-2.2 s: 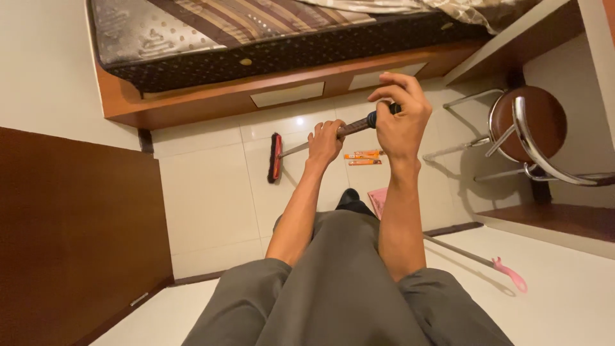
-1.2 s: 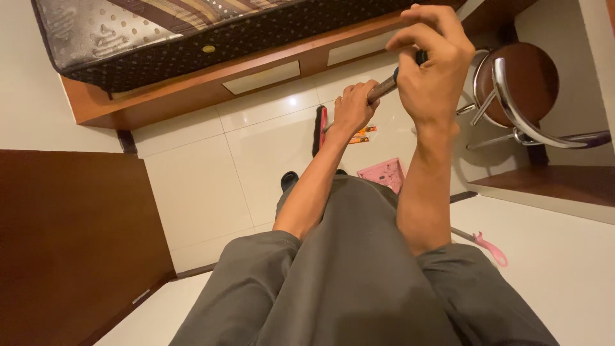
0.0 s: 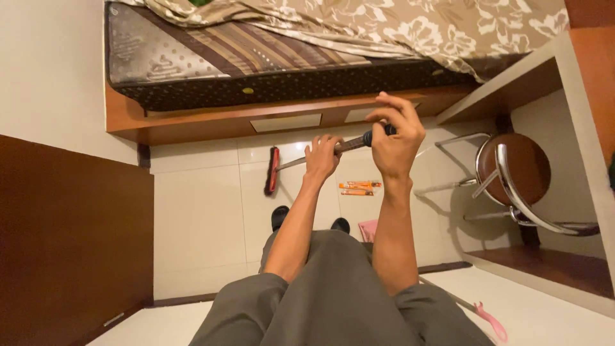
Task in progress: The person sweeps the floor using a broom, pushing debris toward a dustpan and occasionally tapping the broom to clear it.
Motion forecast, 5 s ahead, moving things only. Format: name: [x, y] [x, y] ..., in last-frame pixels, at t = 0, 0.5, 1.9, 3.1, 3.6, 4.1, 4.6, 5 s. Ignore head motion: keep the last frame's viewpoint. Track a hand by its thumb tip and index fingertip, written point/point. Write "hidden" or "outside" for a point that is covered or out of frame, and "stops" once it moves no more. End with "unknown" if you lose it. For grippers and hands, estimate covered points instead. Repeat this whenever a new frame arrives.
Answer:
broom with red and black head: [301, 161] [286, 153] [337, 157] [345, 170] [291, 157] [272, 150] [277, 153] [277, 156]
left hand: [337, 155]/[340, 143] [326, 152]/[328, 141] [371, 157]/[373, 147] [380, 168]/[382, 156] [332, 161]/[334, 150] [315, 163]/[319, 152] [322, 167]/[329, 156] [325, 174]/[328, 162]
right hand: [382, 122]/[373, 115] [358, 116]/[347, 109] [433, 129]/[423, 121] [450, 148]/[439, 140] [375, 137]/[363, 129] [342, 136]/[333, 127] [350, 147]/[341, 134] [351, 154]/[342, 141]

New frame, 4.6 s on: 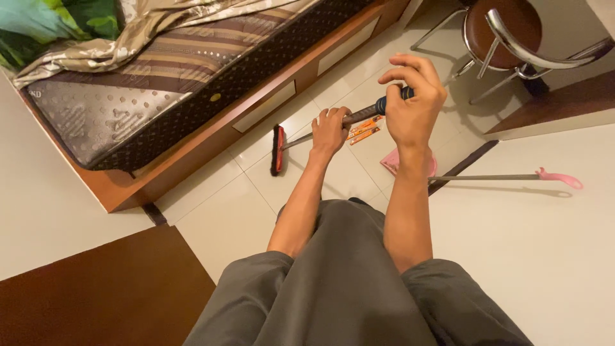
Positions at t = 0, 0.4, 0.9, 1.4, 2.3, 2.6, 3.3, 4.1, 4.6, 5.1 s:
broom with red and black head: [307, 137] [310, 140] [301, 148] [334, 152] [367, 167] [343, 146] [358, 109] [429, 68] [462, 62] [494, 70]
left hand: [346, 127]/[348, 113] [355, 132]/[351, 119] [342, 137]/[339, 126] [377, 146]/[372, 135] [403, 158]/[402, 146] [381, 142]/[379, 130] [386, 111]/[385, 101] [444, 77]/[443, 64] [471, 79]/[473, 67] [503, 92]/[506, 77]
right hand: [398, 87]/[384, 80] [408, 94]/[393, 85] [394, 104]/[379, 97] [441, 117]/[426, 107] [497, 145]/[488, 137] [469, 121]/[459, 112] [473, 59]/[462, 53] [578, 4]/outside [613, 14]/[610, 8] outside

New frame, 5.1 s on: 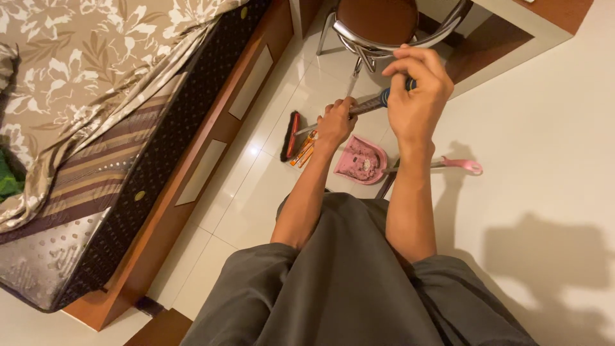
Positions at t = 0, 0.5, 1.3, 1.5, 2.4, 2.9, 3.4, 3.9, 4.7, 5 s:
broom with red and black head: [313, 127] [291, 144] [228, 208] [218, 216] [258, 184] [286, 161] [295, 157] [256, 172] [193, 232] [191, 236]
left hand: [356, 119]/[352, 105] [336, 129]/[334, 115] [277, 178]/[273, 168] [266, 183]/[261, 174] [302, 150]/[296, 142] [329, 125]/[321, 116] [338, 120]/[326, 109] [305, 134]/[296, 123] [240, 184]/[231, 176] [234, 186]/[228, 180]
right hand: [401, 72]/[390, 71] [378, 92]/[368, 91] [277, 170]/[265, 172] [258, 176]/[247, 176] [300, 128]/[286, 123] [325, 91]/[311, 89] [328, 87]/[316, 87] [299, 103]/[285, 105] [199, 172]/[183, 175] [191, 177]/[173, 177]

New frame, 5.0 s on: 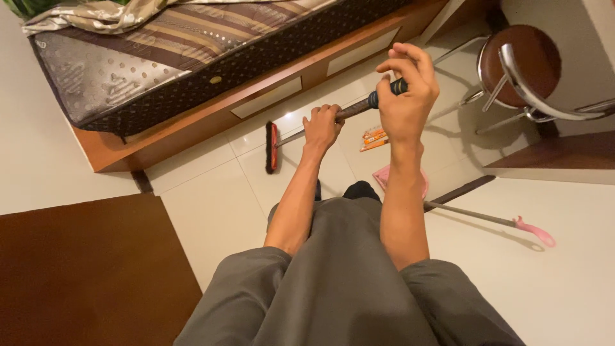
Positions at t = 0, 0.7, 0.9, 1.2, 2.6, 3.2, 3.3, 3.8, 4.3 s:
broom with red and black head: [299, 135] [330, 127] [351, 126] [359, 124] [278, 160] [329, 137] [341, 132] [399, 121] [450, 119]
left hand: [341, 121]/[338, 112] [359, 116]/[362, 104] [383, 113]/[385, 99] [393, 112]/[391, 86] [317, 137]/[312, 123] [365, 131]/[366, 112] [375, 131]/[377, 111] [426, 128]/[433, 106] [479, 128]/[488, 106]
right hand: [388, 78]/[382, 66] [424, 69]/[417, 56] [458, 63]/[452, 48] [476, 57]/[472, 44] [360, 96]/[345, 91] [447, 93]/[434, 85] [465, 91]/[452, 83] [553, 92]/[544, 81] outside

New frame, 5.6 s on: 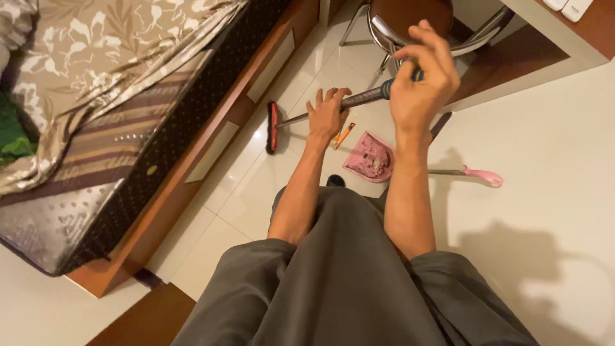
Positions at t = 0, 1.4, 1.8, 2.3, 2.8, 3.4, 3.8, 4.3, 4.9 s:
broom with red and black head: [304, 116] [362, 97] [370, 112] [377, 120] [361, 126] [398, 147] [404, 160] [367, 154] [331, 164]
pile of orange wrappers: [342, 135] [350, 106] [351, 119] [359, 122] [359, 127] [371, 145] [384, 149] [348, 138] [348, 138]
left hand: [347, 112]/[348, 93] [393, 125]/[406, 114] [403, 139]/[418, 128] [410, 141]/[423, 127] [393, 134]/[404, 119] [428, 157]/[440, 146] [436, 166]/[449, 152] [405, 153]/[414, 136] [370, 153]/[370, 142]
right hand: [414, 62]/[402, 56] [476, 116]/[470, 99] [495, 132]/[491, 110] [518, 135]/[513, 115] [492, 120]/[482, 111] [535, 162]/[528, 145] [554, 172]/[548, 153] [516, 148]/[504, 134] [443, 138]/[431, 133]

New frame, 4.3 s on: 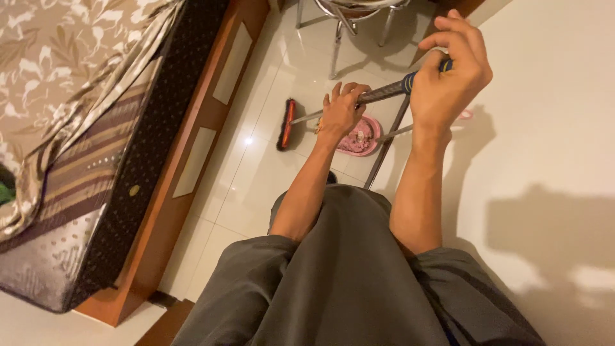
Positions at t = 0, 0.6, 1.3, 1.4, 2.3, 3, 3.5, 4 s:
broom with red and black head: [316, 114] [284, 135] [313, 130] [316, 129] [295, 90] [261, 34] [282, 23] [286, 19]
left hand: [363, 108]/[367, 88] [330, 118]/[327, 107] [360, 108]/[357, 90] [366, 104]/[359, 88] [344, 88]/[348, 71] [312, 52]/[316, 36] [333, 48]/[338, 31] [338, 45]/[345, 29]
right hand: [445, 59]/[427, 47] [372, 70]/[358, 67] [388, 56]/[371, 51] [389, 54]/[371, 50] [410, 29]/[394, 22] outside outside outside

